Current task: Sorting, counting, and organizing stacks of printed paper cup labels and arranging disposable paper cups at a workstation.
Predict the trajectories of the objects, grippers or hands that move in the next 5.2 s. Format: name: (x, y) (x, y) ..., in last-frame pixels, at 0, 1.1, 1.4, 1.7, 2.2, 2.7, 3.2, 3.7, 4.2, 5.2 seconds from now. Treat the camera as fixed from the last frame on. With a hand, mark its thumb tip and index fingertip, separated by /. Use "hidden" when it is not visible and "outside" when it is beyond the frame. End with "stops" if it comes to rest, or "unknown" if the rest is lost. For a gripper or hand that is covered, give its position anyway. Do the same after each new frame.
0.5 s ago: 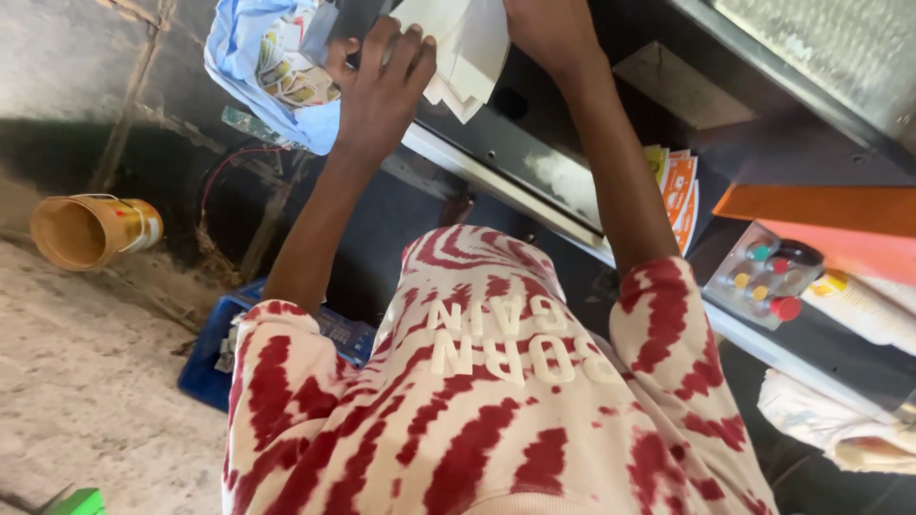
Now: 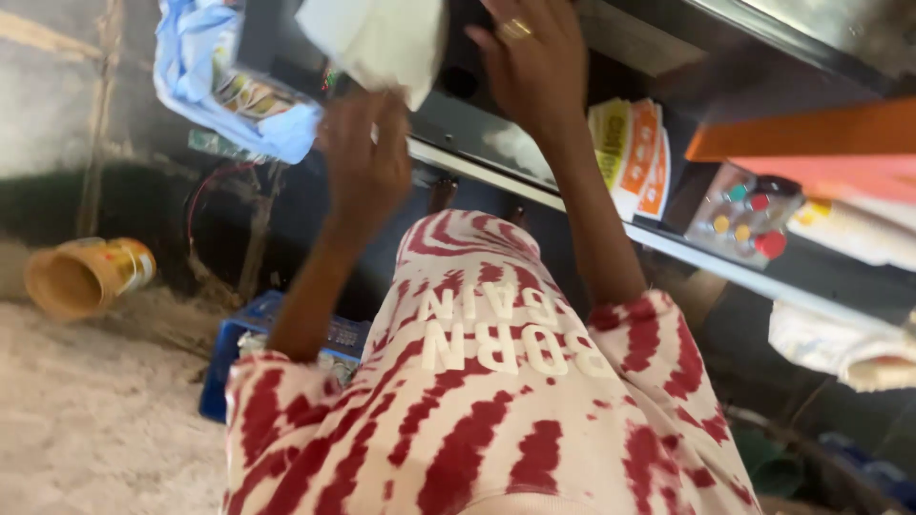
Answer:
stack of orange printed cup labels: (647, 157) (602, 205) (611, 200) (616, 188) (625, 181) (699, 198) (602, 165) (553, 169) (560, 165) (571, 165)
yellow-green coffee cup labels: (610, 143) (582, 172) (579, 176) (575, 161) (577, 152) (535, 125) (564, 118) (553, 159) (562, 146) (571, 154)
left hand: (401, 124)/(405, 96) (550, 190)/(572, 154) (557, 200)/(556, 156) (578, 197)/(570, 179) (589, 186)/(581, 173) (541, 153)/(536, 143) (537, 162)/(544, 143) (507, 169)/(529, 143) (526, 169)/(529, 119) (504, 158)/(540, 128)

